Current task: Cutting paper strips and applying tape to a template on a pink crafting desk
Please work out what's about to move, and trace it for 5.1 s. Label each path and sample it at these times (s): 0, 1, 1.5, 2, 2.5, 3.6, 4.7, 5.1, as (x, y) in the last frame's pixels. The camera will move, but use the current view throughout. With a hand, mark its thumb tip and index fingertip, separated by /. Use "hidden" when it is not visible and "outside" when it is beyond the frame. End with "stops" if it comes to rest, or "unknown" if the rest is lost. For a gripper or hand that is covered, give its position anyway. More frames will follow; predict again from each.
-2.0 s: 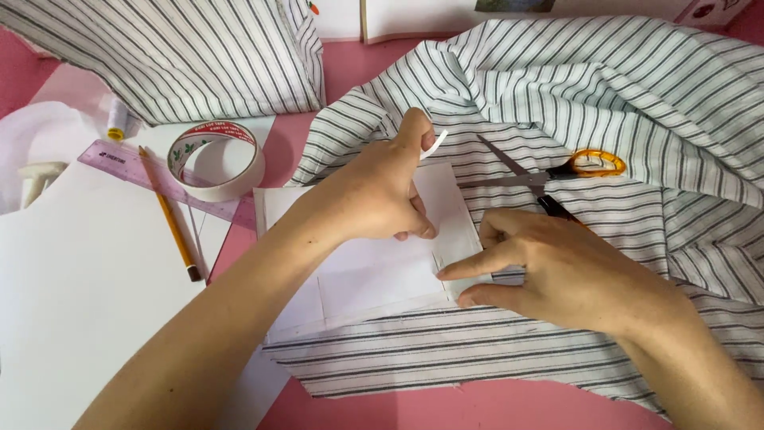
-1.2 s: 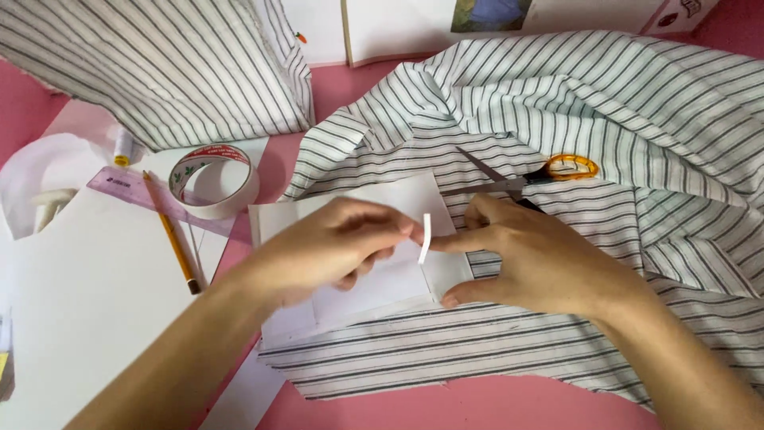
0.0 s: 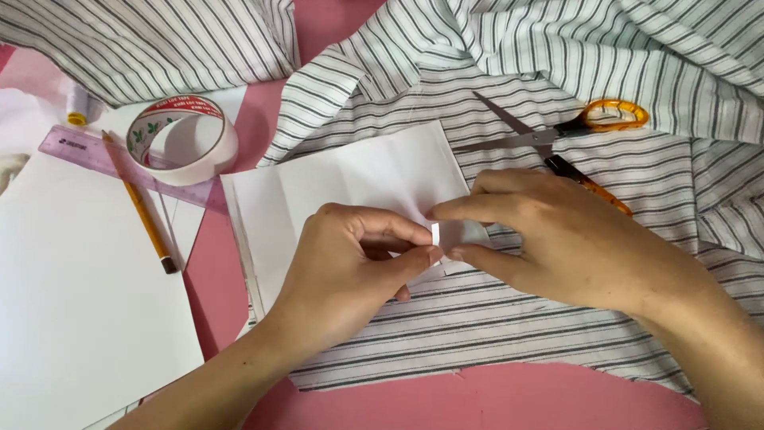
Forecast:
left hand: (439, 250)/(440, 254) (436, 258)/(439, 257) (435, 259)/(432, 236) (435, 259)/(431, 237) (435, 259)/(428, 232) (418, 221)/(427, 216) (365, 171)/(374, 147) (188, 96)/(211, 93)
right hand: (459, 254)/(432, 227) (452, 260)/(432, 222) (458, 259)/(432, 222) (458, 259)/(431, 220) (458, 262)/(428, 219) (457, 261)/(434, 207) (458, 254)/(443, 205) (605, 159)/(593, 114)

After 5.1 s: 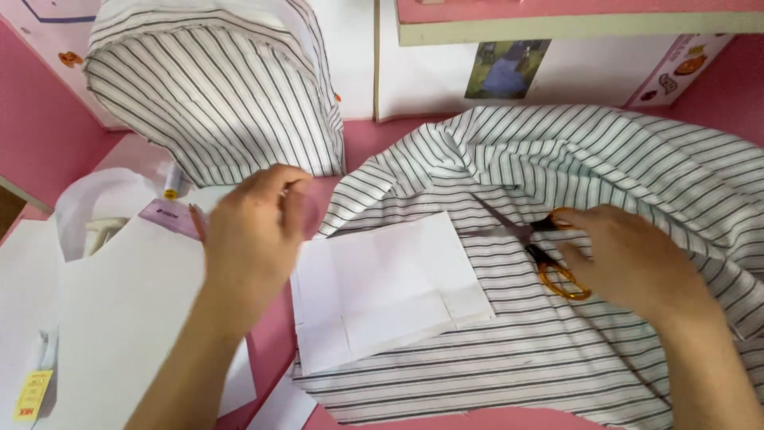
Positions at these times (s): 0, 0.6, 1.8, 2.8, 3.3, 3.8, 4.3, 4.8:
white paper template: (384, 290) (384, 290) (396, 290) (440, 162) (391, 205) (257, 87) (288, 101) (289, 97)
orange-handled scissors: (523, 232) (525, 240) (493, 223) (596, 176) (554, 211) (442, 287) (440, 292) (441, 297)
left hand: (295, 196)/(305, 193) (311, 191)/(307, 211) (331, 265)/(333, 233) (341, 205)/(343, 220) (458, 298)/(462, 271) (351, 203)/(355, 194) (355, 207)/(358, 209) (354, 208)/(358, 211)
right hand: (564, 250)/(555, 218) (550, 256)/(538, 216) (484, 261)/(494, 217) (532, 212)/(560, 189) (490, 247)/(512, 226) (438, 345)/(423, 308) (433, 347)/(421, 313) (434, 355)/(423, 315)

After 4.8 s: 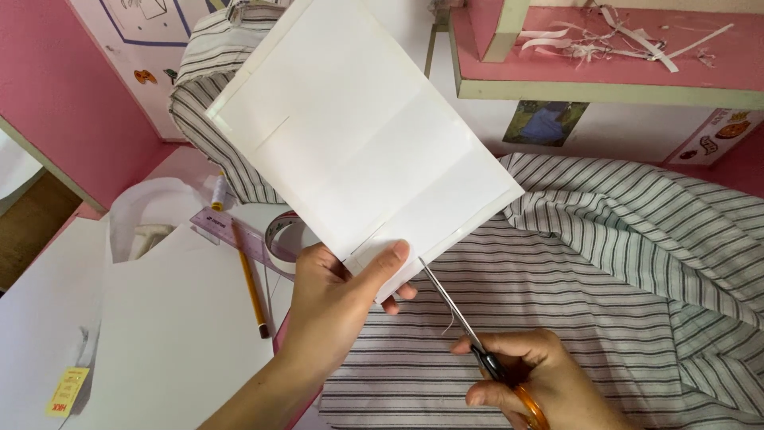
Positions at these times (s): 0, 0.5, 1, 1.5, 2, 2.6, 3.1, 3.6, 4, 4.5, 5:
white paper template: (362, 141) (358, 138) (356, 132) (351, 132) (409, 207) (413, 203) (344, 203) (364, 224) (370, 232) (366, 231) (348, 220)
orange-handled scissors: (474, 339) (475, 339) (479, 342) (475, 338) (578, 270) (586, 249) (488, 320) (490, 315) (491, 314) (488, 310) (484, 322)
left hand: (405, 247)/(405, 248) (405, 248)/(408, 249) (405, 251)/(409, 262) (402, 249)/(407, 253) (474, 312)/(465, 281) (422, 255)/(422, 254) (380, 243)/(385, 234) (414, 274)/(451, 291) (425, 280)/(450, 271) (420, 279)/(448, 276) (399, 269)/(437, 282)
right hand: (462, 400)/(454, 356) (466, 398)/(456, 353) (470, 398)/(459, 349) (462, 391)/(458, 360) (514, 322)/(521, 273) (548, 279)/(537, 269) (482, 379)/(464, 356) (483, 365)/(465, 347) (476, 363)/(468, 337) (470, 358)/(468, 341) (474, 379)/(464, 356)

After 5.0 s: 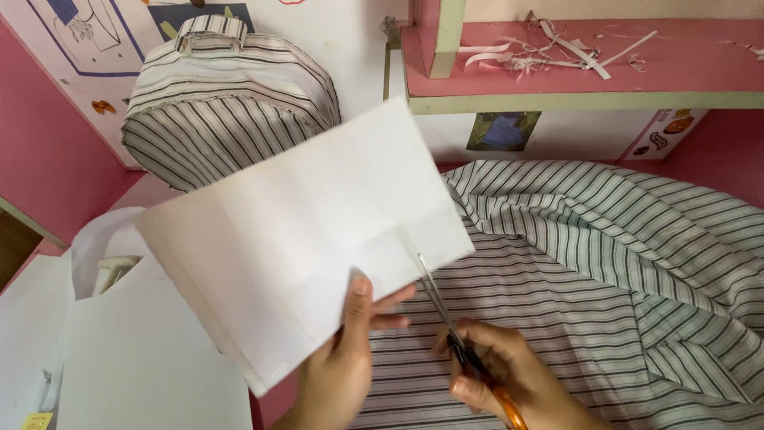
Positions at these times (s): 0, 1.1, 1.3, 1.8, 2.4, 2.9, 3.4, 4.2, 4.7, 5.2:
white paper template: (310, 239) (322, 238) (323, 238) (377, 241) (435, 214) (444, 202) (417, 160) (453, 175) (454, 181) (460, 184)
orange-handled scissors: (451, 330) (482, 298) (482, 298) (545, 267) (611, 241) (629, 255) (457, 334) (453, 326) (449, 328) (447, 330)
left hand: (362, 284)/(405, 293) (376, 286)/(403, 295) (380, 288)/(400, 288) (401, 308)/(396, 284) (402, 290)/(403, 289) (383, 276)/(387, 263) (362, 258)/(367, 245) (403, 287)/(418, 276) (400, 288)/(410, 277) (405, 291)/(418, 286)
right hand: (444, 387)/(436, 365) (476, 338)/(465, 322) (484, 330)/(473, 315) (498, 308)/(499, 278) (542, 257)/(565, 242) (565, 258)/(585, 241) (450, 378)/(444, 371) (443, 372)/(431, 357) (439, 376)/(431, 362) (433, 378)/(428, 360)

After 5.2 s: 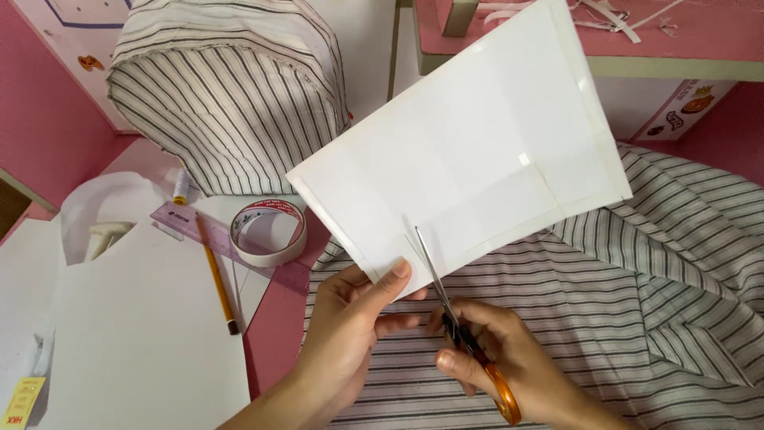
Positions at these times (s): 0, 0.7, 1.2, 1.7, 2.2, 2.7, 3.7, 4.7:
white paper template: (469, 155) (468, 165) (463, 163) (453, 165) (439, 162) (445, 167) (437, 159) (455, 170)
left hand: (406, 267)/(419, 262) (406, 269)/(417, 269) (403, 267)/(417, 265) (399, 263)/(412, 261) (393, 255)/(406, 248) (399, 259)/(410, 253) (391, 256)/(403, 251) (404, 265)/(411, 264)

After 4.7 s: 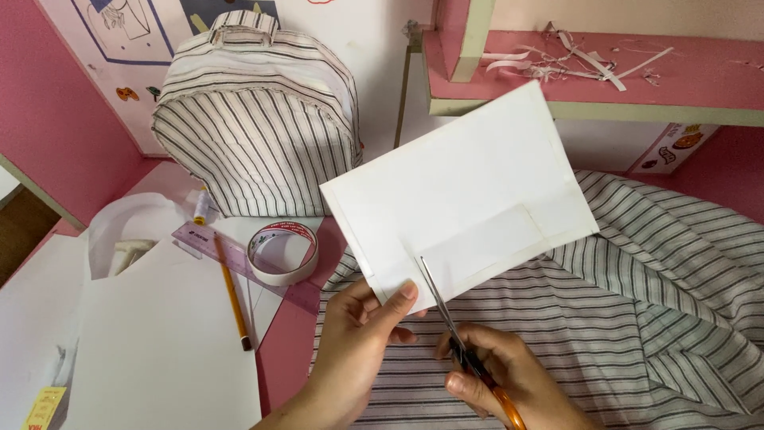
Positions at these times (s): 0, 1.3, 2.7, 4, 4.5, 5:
white paper template: (461, 199) (490, 208) (483, 251) (456, 252) (517, 235) (568, 223)
orange-handled scissors: (455, 334) (459, 336) (605, 243) (571, 254) (618, 236) (618, 241)
left hand: (413, 286)/(419, 285) (420, 292)/(429, 288) (402, 278)/(393, 257) (479, 364)/(456, 360) (351, 258)/(326, 308) (290, 200)/(289, 196)
right hand: (440, 380)/(436, 366) (440, 380)/(442, 368) (565, 299)/(543, 263) (511, 284)/(511, 254) (571, 267)/(566, 253) (585, 259)/(577, 252)

